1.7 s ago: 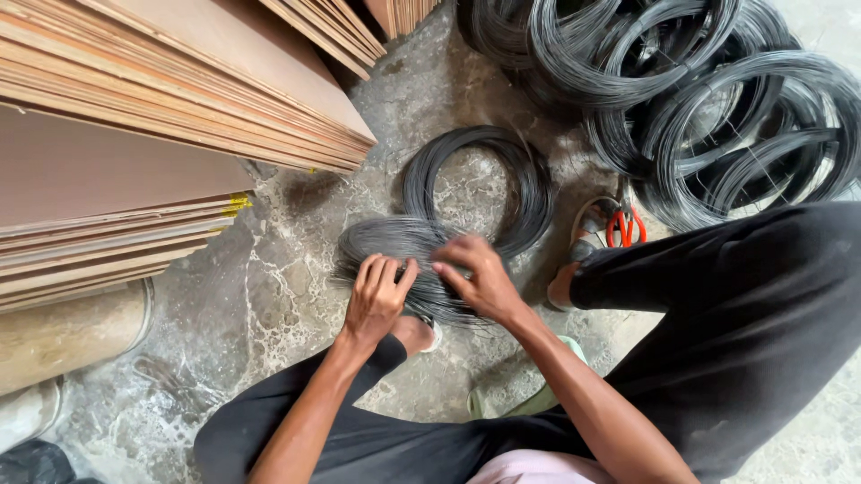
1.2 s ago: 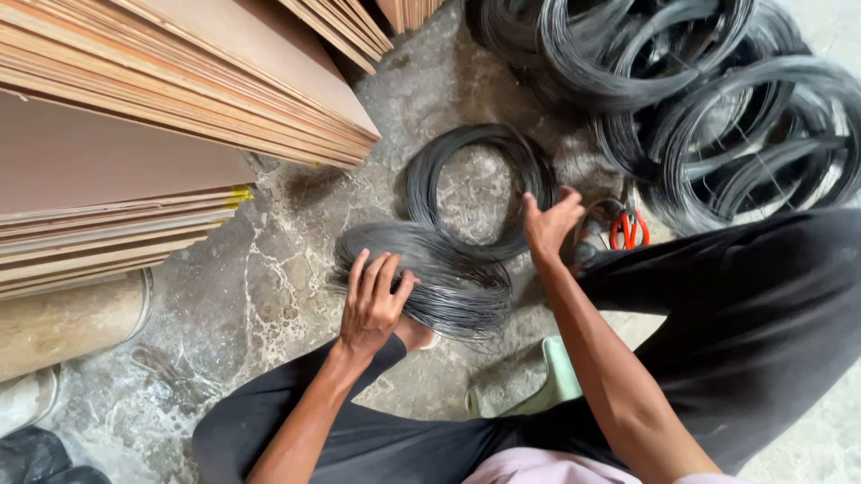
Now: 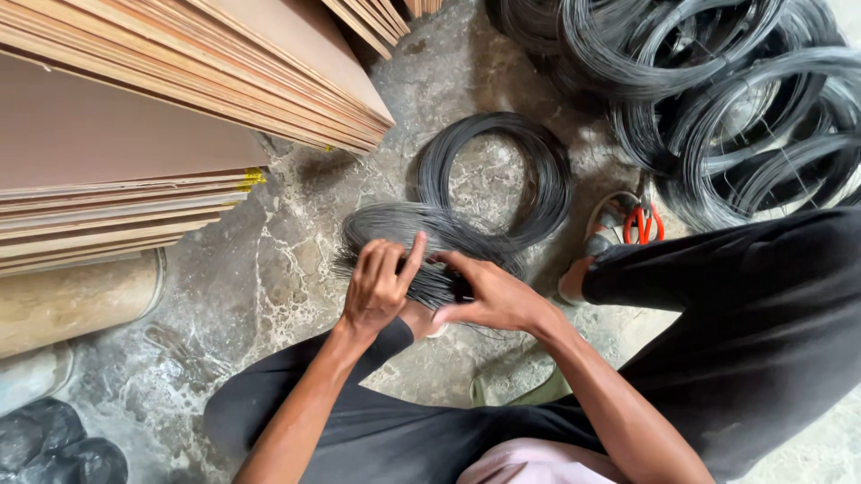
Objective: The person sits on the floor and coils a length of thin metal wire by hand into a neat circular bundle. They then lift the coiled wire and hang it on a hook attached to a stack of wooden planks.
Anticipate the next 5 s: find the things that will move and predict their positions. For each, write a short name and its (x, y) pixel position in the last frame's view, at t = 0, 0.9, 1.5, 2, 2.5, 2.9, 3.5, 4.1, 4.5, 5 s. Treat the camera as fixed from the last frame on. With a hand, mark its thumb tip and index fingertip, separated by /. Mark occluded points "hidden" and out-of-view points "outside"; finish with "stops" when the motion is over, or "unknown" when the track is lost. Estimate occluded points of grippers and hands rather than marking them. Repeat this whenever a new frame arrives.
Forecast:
loose coil of thin grey wire: (424, 258) (393, 281) (387, 303) (366, 299) (405, 281) (419, 260) (418, 260) (429, 258) (440, 266) (417, 262)
left hand: (397, 258)/(423, 239) (367, 280)/(370, 284) (356, 308)/(354, 306) (314, 308)/(311, 304) (389, 274)/(393, 274) (410, 257)/(410, 242) (411, 258)/(404, 254) (404, 256)/(425, 239) (421, 262)/(427, 258) (402, 273)/(405, 271)
right hand: (432, 321)/(432, 260) (521, 221)/(557, 244) (517, 240)/(516, 263) (516, 239)/(519, 247) (501, 197)/(497, 190) (427, 269)/(418, 264) (485, 199)/(484, 191) (434, 258)/(426, 250) (447, 263)/(444, 269) (551, 194)/(553, 200)

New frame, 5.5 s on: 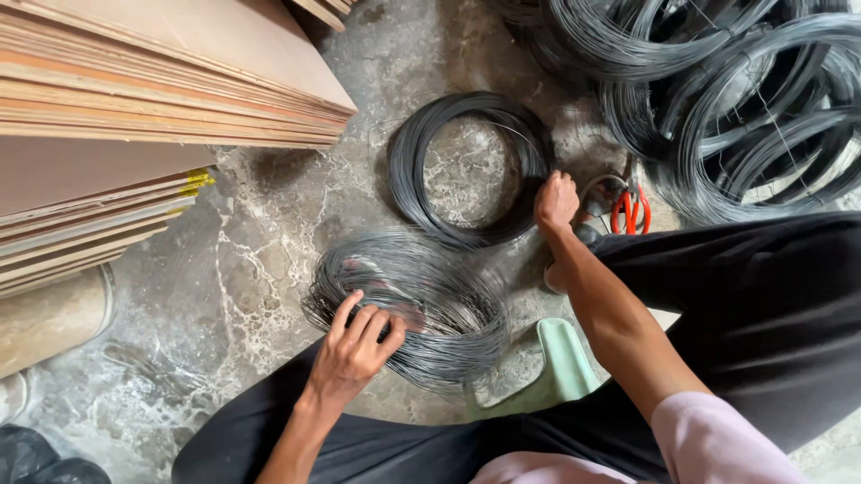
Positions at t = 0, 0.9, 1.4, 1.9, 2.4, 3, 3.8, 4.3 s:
loose coil of thin grey wire: (408, 309) (406, 291) (400, 310) (401, 299) (395, 327) (406, 328) (390, 336) (412, 314)
left hand: (386, 322)/(398, 321) (390, 297)/(388, 287) (395, 313)/(387, 313) (391, 304)/(388, 305) (395, 335)/(402, 327) (394, 327)/(395, 318) (393, 340)/(397, 332) (392, 310)/(397, 303)
right hand: (553, 183)/(552, 183) (409, 322)/(398, 307) (518, 190)/(522, 192) (537, 186)/(546, 190) (432, 292)/(429, 295) (439, 293)/(441, 283) (475, 239)/(458, 227) (455, 274)/(460, 248)

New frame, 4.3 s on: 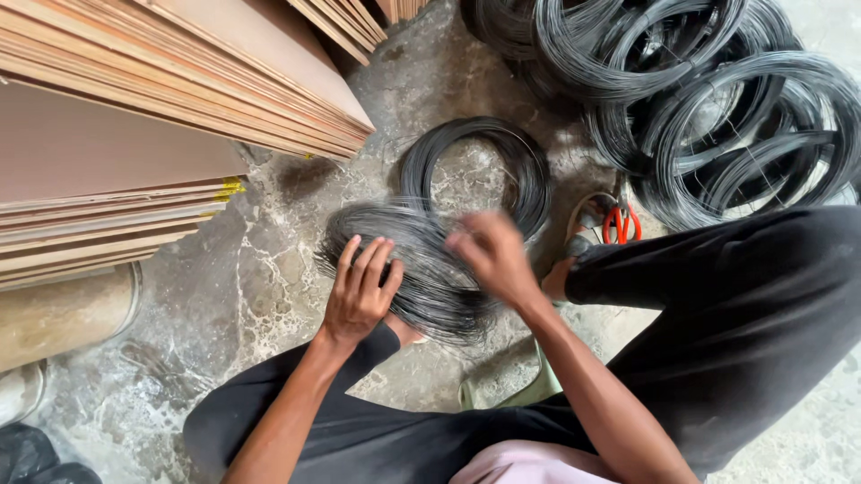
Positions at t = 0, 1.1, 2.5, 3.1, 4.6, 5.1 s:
loose coil of thin grey wire: (410, 269) (417, 278) (397, 290) (305, 308) outside outside
left hand: (393, 264)/(398, 258) (405, 277)/(406, 276) (360, 241)/(373, 227) (226, 227)/(105, 178) unknown
right hand: (450, 243)/(455, 223) (483, 204)/(486, 212) (438, 301)/(421, 228) (313, 242)/(277, 174) unknown

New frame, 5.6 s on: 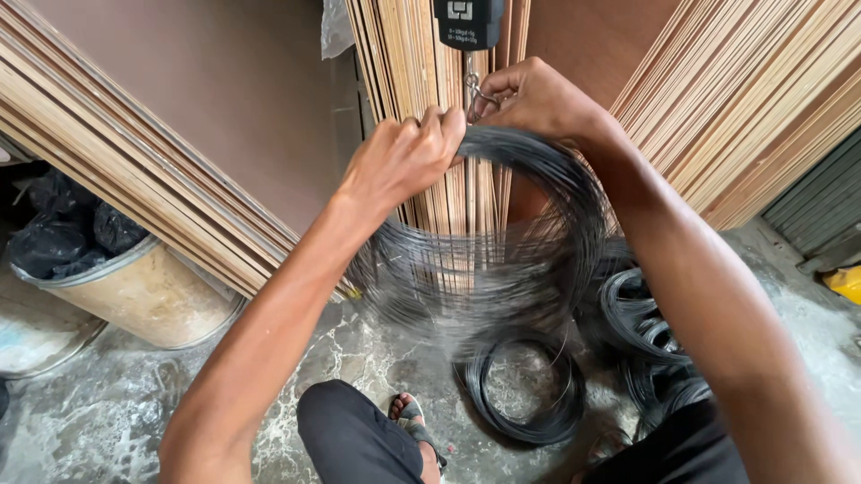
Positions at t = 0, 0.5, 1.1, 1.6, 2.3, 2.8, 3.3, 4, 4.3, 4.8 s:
loose coil of thin grey wire: (482, 235) (486, 234) (479, 222) (470, 233) (470, 221) (462, 196) (466, 206) (457, 206) (455, 207) (462, 223)
black digital hanging scale with hook: (468, 20) (483, 7) (480, 16) (482, 19) (460, 19) (460, 19) (460, 19) (460, 19) (460, 19) (465, 12)
left hand: (451, 125)/(445, 112) (461, 106)/(459, 99) (478, 128)/(454, 109) (459, 132)/(453, 126) (461, 154)/(453, 129) (450, 173)/(440, 114) (459, 172)/(447, 113) (431, 147)/(437, 91) (436, 137)/(445, 108) (425, 139)/(445, 123)
right hand: (477, 126)/(478, 122) (479, 139)/(479, 131) (487, 105)/(484, 125) (486, 129)/(481, 134) (491, 162)/(484, 119) (499, 168)/(510, 112) (504, 172)/(521, 119) (471, 109)/(496, 57) (460, 102)/(476, 69) (461, 4)/outside

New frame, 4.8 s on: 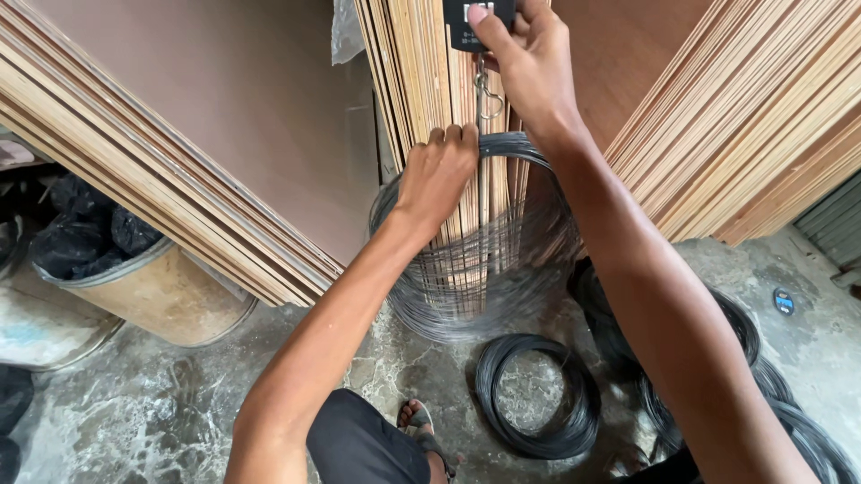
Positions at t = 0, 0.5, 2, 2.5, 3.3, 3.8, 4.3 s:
loose coil of thin grey wire: (474, 238) (465, 233) (559, 337) (529, 357) (527, 388) (515, 375) (517, 391)
black digital hanging scale with hook: (478, 21) outside hidden hidden hidden hidden hidden
left hand: (435, 150)/(457, 133) (437, 133)/(454, 118) (532, 278)/(530, 275) (506, 328)/(511, 324) (514, 374)/(515, 363) (510, 371)/(503, 362) (508, 379)/(519, 369)
right hand: (474, 11)/(478, 3) (471, 25)/(479, 5) (622, 304)/(632, 301) (593, 358)/(589, 357) (524, 395)/(518, 385) (567, 379)/(572, 379) (540, 375)/(533, 372)

